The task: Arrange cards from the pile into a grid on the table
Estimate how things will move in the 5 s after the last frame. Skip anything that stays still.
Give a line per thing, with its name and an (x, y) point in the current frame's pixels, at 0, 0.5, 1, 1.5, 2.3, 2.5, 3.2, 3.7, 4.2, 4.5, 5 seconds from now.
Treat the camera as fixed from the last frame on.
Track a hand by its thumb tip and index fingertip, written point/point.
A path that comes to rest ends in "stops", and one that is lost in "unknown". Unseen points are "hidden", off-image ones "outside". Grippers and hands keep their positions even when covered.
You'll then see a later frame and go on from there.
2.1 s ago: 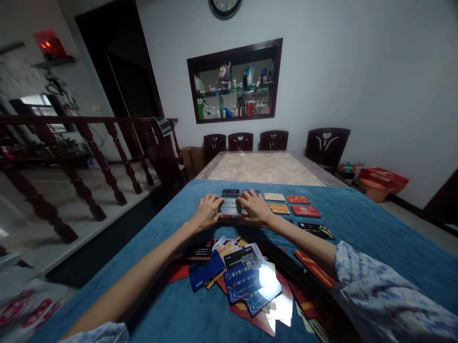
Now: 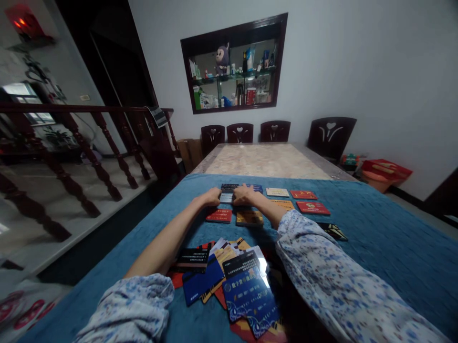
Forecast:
blue printed card: (243, 286) (243, 286) (243, 286) (243, 286) (243, 286) (243, 286) (248, 280) (246, 276) (246, 277) (244, 278) (243, 267)
left hand: (216, 204)/(221, 202) (214, 204)/(219, 199) (213, 204)/(219, 198) (216, 219)/(224, 214) (231, 249)/(236, 250) (232, 255)/(238, 260) (246, 295)/(241, 274) (240, 296)/(240, 271) (236, 292)/(236, 271) (237, 293)/(235, 271) (235, 283)/(234, 263)
right hand: (236, 204)/(234, 199) (236, 202)/(236, 196) (242, 201)/(240, 204) (249, 221)/(249, 223) (253, 286)/(242, 268) (255, 285)/(242, 269) (256, 272)/(252, 259) (258, 271)/(251, 257) (262, 286)/(253, 263) (264, 291)/(253, 262) (262, 282)/(253, 255)

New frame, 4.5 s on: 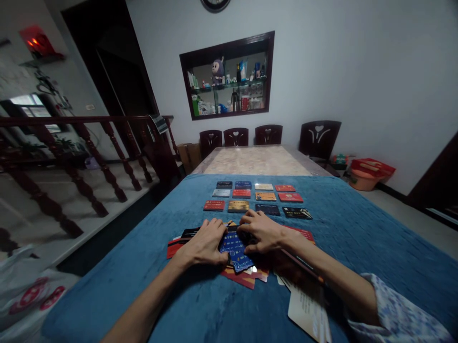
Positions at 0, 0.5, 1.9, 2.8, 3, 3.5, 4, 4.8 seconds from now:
blue printed card: (231, 243) (231, 236) (244, 194) (243, 182) stops
left hand: (226, 254)/(225, 241) (225, 248)/(225, 235) (234, 202)/(240, 195) (237, 187)/(239, 182) (237, 187)/(238, 183) (237, 188)/(239, 186) (235, 190)/(238, 187) (235, 183)/(238, 181)
right hand: (245, 252)/(239, 236) (245, 247)/(239, 230) (253, 203)/(252, 196) (251, 187)/(249, 182) (251, 186)/(249, 182) (251, 188)/(249, 184) (251, 189)/(247, 184) (253, 187)/(248, 178)

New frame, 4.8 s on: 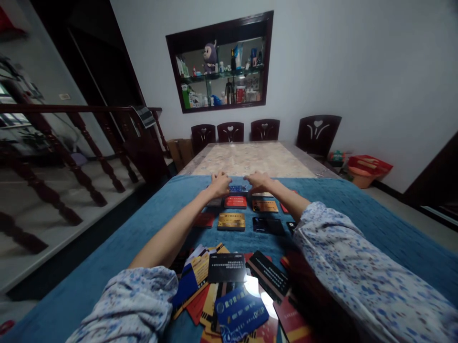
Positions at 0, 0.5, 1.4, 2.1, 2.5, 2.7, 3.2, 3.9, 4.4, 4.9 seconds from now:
black card with white text: (227, 268) (227, 268) (227, 264) (228, 267) (230, 261) (229, 250) (230, 237) (231, 232) (234, 230) (232, 227)
left hand: (227, 189)/(231, 186) (227, 204)/(229, 206) (214, 263)/(219, 263) (213, 281)/(221, 270) (214, 260)/(222, 260) (212, 255)/(221, 254) (212, 241)/(226, 232) (214, 231)/(223, 227) (217, 230)/(225, 224) (217, 240)/(226, 217)
right hand: (249, 194)/(243, 182) (250, 196)/(247, 198) (242, 268)/(236, 253) (239, 284)/(236, 263) (243, 260)/(236, 256) (242, 252)/(236, 250) (247, 242)/(232, 231) (249, 239)/(235, 223) (250, 233)/(241, 220) (245, 234)/(239, 218)

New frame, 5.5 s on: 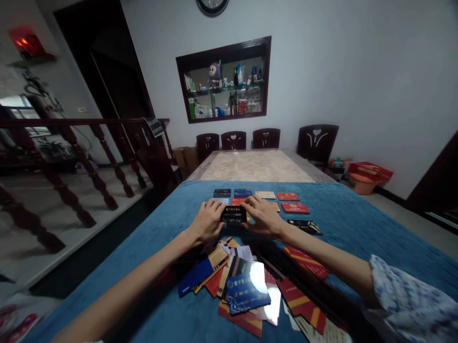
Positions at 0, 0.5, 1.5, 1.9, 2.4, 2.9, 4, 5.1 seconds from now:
black card with white text: (234, 214) (224, 200) (224, 191) (223, 191) stops
left hand: (222, 223)/(228, 208) (214, 209)/(219, 199) (215, 196)/(219, 190) (214, 197)/(219, 193) (215, 198)/(218, 194) (214, 197)/(218, 189) (204, 219)/(208, 219) (237, 284)/(235, 268)
right hand: (244, 222)/(240, 208) (232, 209)/(231, 198) (230, 195)/(231, 190) (229, 196)/(230, 191) (229, 198)/(229, 193) (229, 199)/(228, 191) (228, 218)/(228, 220) (255, 275)/(248, 263)

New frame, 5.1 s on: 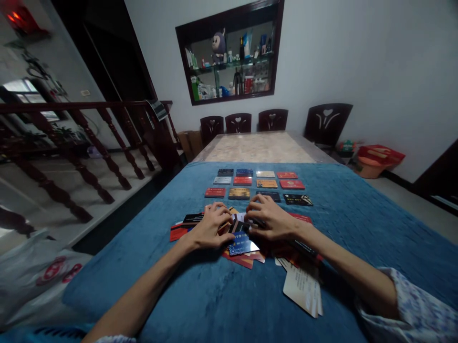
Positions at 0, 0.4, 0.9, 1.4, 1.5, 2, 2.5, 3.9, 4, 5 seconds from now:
blue printed card: (243, 245) (241, 240) (241, 234) (240, 233) (242, 235) (241, 233) (242, 232) (242, 215) (243, 211) (243, 172)
left hand: (235, 237)/(234, 228) (234, 235)/(234, 227) (234, 238)/(236, 226) (235, 245)/(239, 227) (234, 245)/(239, 228) (235, 243)/(238, 227) (236, 242)/(237, 225) (233, 223)/(238, 210) (232, 219)/(238, 207) (235, 178)/(238, 173)
right hand: (250, 231)/(245, 224) (248, 240)/(240, 227) (248, 229)/(242, 221) (250, 229)/(244, 221) (250, 233)/(243, 222) (254, 243)/(245, 223) (257, 238)/(246, 223) (255, 225)/(249, 209) (254, 221)/(248, 206) (252, 179)/(251, 172)

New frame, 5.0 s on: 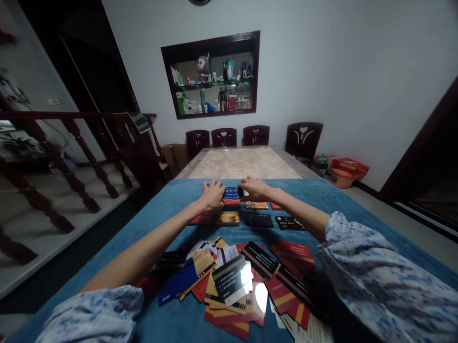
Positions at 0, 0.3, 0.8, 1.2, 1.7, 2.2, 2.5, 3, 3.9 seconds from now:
left hand: (222, 201)/(225, 194) (224, 195)/(227, 189) (225, 194)/(227, 189) (225, 195)/(227, 191) (224, 195)/(226, 194) (223, 196)/(225, 194) (222, 194)/(227, 189) (228, 189)/(230, 190) (238, 211)/(244, 213)
right hand: (242, 201)/(240, 193) (240, 197)/(239, 189) (239, 194)/(238, 187) (240, 195)/(238, 190) (243, 195)/(239, 191) (243, 194)/(240, 191) (243, 195)/(240, 190) (243, 183)/(242, 185) (267, 210)/(266, 213)

